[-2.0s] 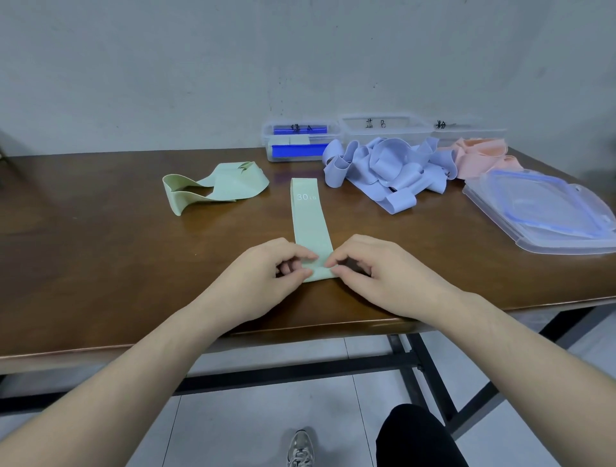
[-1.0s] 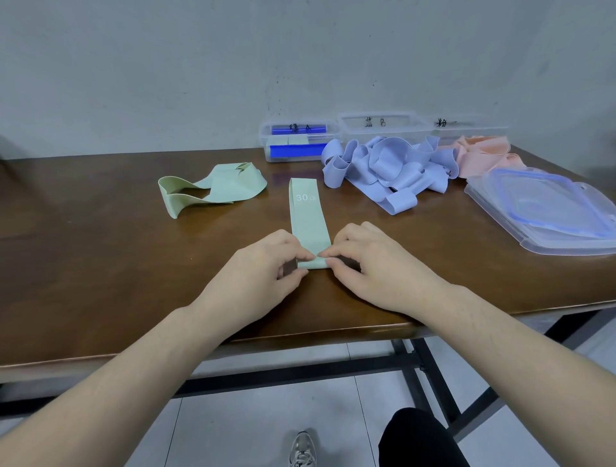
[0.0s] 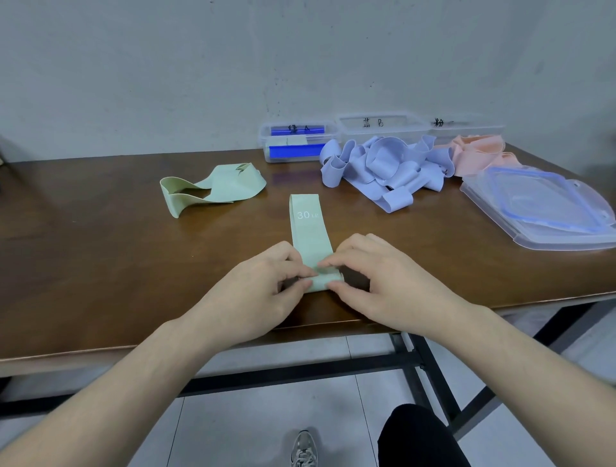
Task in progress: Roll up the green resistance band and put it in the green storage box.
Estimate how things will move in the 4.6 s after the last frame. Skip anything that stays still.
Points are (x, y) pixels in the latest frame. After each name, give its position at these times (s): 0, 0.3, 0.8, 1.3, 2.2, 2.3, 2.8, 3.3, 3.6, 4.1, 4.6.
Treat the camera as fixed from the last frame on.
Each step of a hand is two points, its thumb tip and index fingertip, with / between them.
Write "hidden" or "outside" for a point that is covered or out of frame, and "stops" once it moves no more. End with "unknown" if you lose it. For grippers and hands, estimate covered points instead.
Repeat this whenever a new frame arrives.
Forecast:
green resistance band: (312, 244) (312, 243) (310, 238) (309, 233) (308, 225) (309, 223) (318, 261) (316, 255) (316, 251) stops
left hand: (310, 279)/(322, 275) (308, 288)/(317, 271) (307, 276)/(315, 263) (305, 265)/(316, 251) (306, 253)/(311, 233) (306, 250)/(311, 235) (315, 296)/(321, 282) (307, 284)/(319, 269) (310, 276)/(319, 260) (307, 263)/(314, 248) (303, 253)/(311, 239)
right hand: (331, 282)/(320, 269) (327, 281)/(319, 268) (327, 270)/(321, 263) (327, 266)/(315, 253) (323, 253)/(314, 234) (322, 249)/(313, 235) (332, 292)/(319, 270) (330, 281)/(318, 265) (328, 278)/(318, 260) (325, 269)/(318, 252) (324, 261)/(316, 240)

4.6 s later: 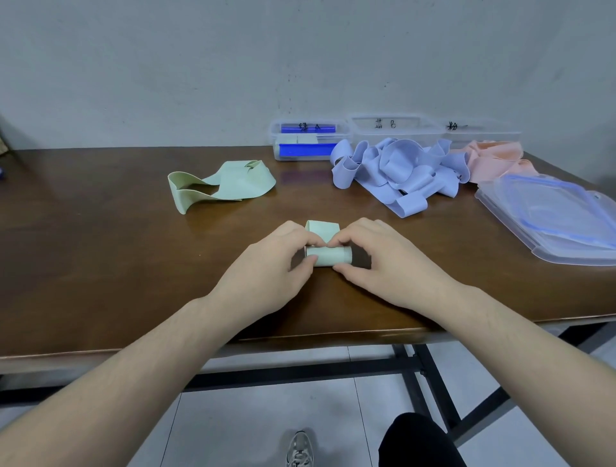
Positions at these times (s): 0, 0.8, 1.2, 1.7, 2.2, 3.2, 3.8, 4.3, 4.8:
green resistance band: (327, 250) (323, 238) (327, 230) (336, 227) (382, 241) (362, 186) (315, 131) (307, 106) (308, 137)
left hand: (315, 257)/(323, 242) (320, 249)/(322, 226) (324, 229)/(319, 204) (336, 215)/(330, 187) (391, 247)/(375, 202) (367, 192)/(357, 173) (319, 138)/(315, 114) (309, 109)/(311, 88) (299, 130)/(306, 132)
right hand: (336, 266)/(328, 244) (333, 238)/(323, 225) (331, 244)/(332, 227) (332, 258)/(349, 204) (356, 275)/(359, 201) (342, 199)/(353, 179) (325, 137)/(318, 122) (316, 113)/(312, 106) (317, 142)/(313, 139)

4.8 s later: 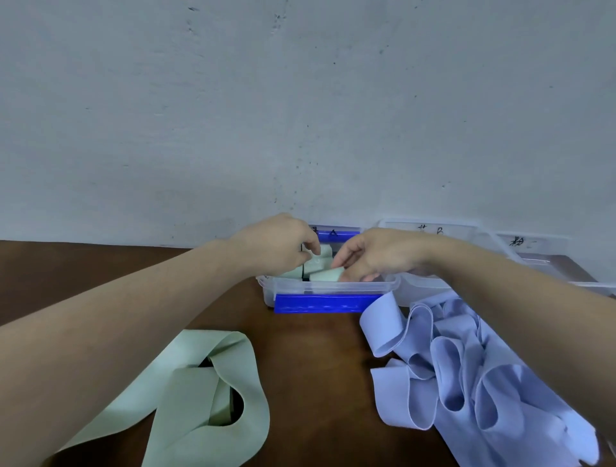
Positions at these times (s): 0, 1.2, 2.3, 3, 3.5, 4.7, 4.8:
green resistance band: (197, 400) (197, 400) (278, 461) outside outside outside outside
green resistance band: (173, 380) (173, 380) outside outside outside outside outside
left hand: (309, 248)/(318, 248) (306, 263)/(320, 263) (275, 432)/(287, 413) outside outside outside outside
right hand: (342, 284)/(333, 273) (332, 257)/(330, 267) (294, 463)/(299, 377) outside outside outside outside

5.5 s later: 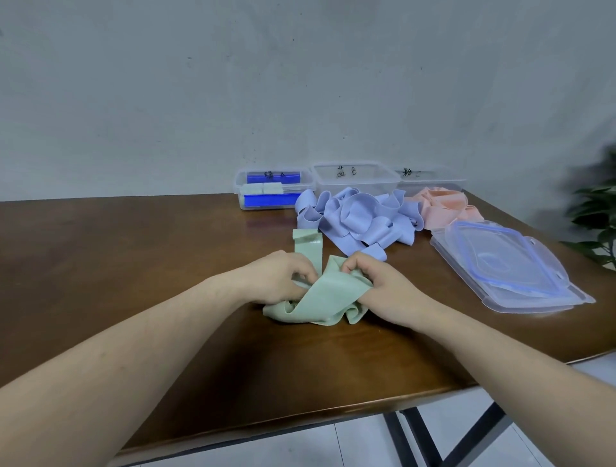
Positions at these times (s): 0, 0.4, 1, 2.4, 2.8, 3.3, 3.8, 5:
green resistance band: (329, 296) (307, 279) (281, 274) (334, 328) (341, 348) (319, 287) (300, 291) (295, 305)
green resistance band: (308, 250) (286, 246) (247, 237) (225, 258) stops
left hand: (309, 296)/(318, 292) (256, 250)/(264, 249) (233, 251)/(247, 241) (358, 266)/(338, 259) (336, 249)/(344, 242) (303, 199)/(307, 201) (282, 238)/(282, 225) (282, 302)/(290, 296)
right hand: (338, 285)/(343, 282) (338, 281)/(340, 273) (291, 260)/(286, 241) (335, 308)/(330, 308) (343, 312)/(330, 311) (299, 294)/(302, 286) (295, 277)/(298, 278) (298, 310)/(297, 301)

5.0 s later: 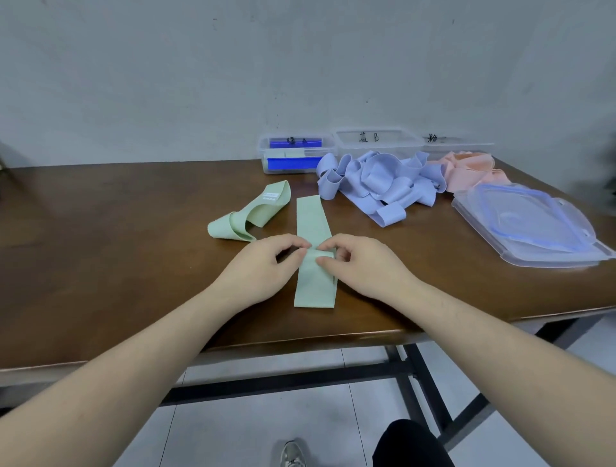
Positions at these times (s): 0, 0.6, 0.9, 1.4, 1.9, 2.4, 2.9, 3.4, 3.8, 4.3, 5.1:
green resistance band: (316, 252) (320, 255) (318, 256) (319, 258) (319, 255) (317, 257) (318, 256) (317, 252) (317, 250) (316, 246) (316, 240)
left hand: (303, 247)/(311, 243) (314, 270)/(326, 254) (318, 304)/(323, 288) (321, 313)/(326, 306) (316, 316)/(324, 309) (319, 321)/(326, 310) (322, 308)/(325, 306) (315, 299)/(325, 294) (316, 287)/(321, 293) (319, 287)/(324, 279) (316, 274)/(324, 263)
right hand: (319, 256)/(317, 249) (332, 259)/(326, 249) (327, 302)/(319, 282) (338, 311)/(334, 309) (340, 310)/(334, 305) (339, 319)/(327, 312) (335, 315)/(332, 309) (339, 296)/(333, 301) (334, 304)/(326, 291) (335, 286)/(322, 286) (333, 284)/(318, 269)

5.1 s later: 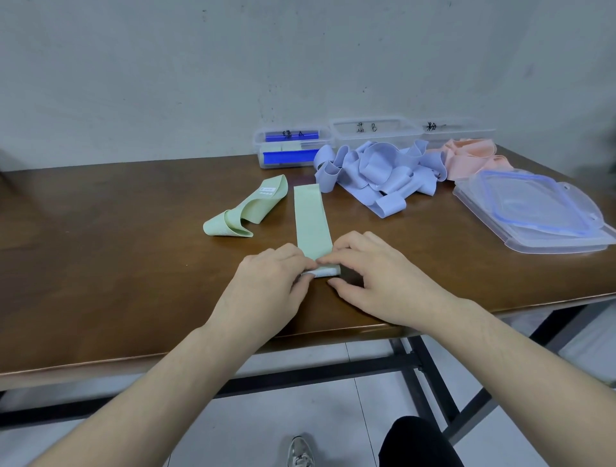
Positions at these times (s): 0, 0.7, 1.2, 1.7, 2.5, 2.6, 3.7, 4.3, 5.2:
green resistance band: (313, 232) (313, 227) (318, 255) (317, 252) (315, 242) (315, 242) (320, 254) (323, 262) (323, 254)
left hand: (314, 268)/(322, 256) (312, 261)/(321, 246) (315, 290)/(324, 277) (315, 292)/(322, 281) (308, 269)/(320, 257) (309, 267)/(320, 254) (312, 285)/(321, 267) (320, 291)/(327, 275) (312, 266)/(322, 261)
right hand: (332, 277)/(316, 262) (328, 262)/(313, 251) (338, 296)/(326, 289) (335, 288)/(322, 278) (334, 283)/(320, 263) (335, 277)/(320, 262) (332, 282)/(321, 268) (338, 295)/(328, 275) (334, 273)/(324, 256)

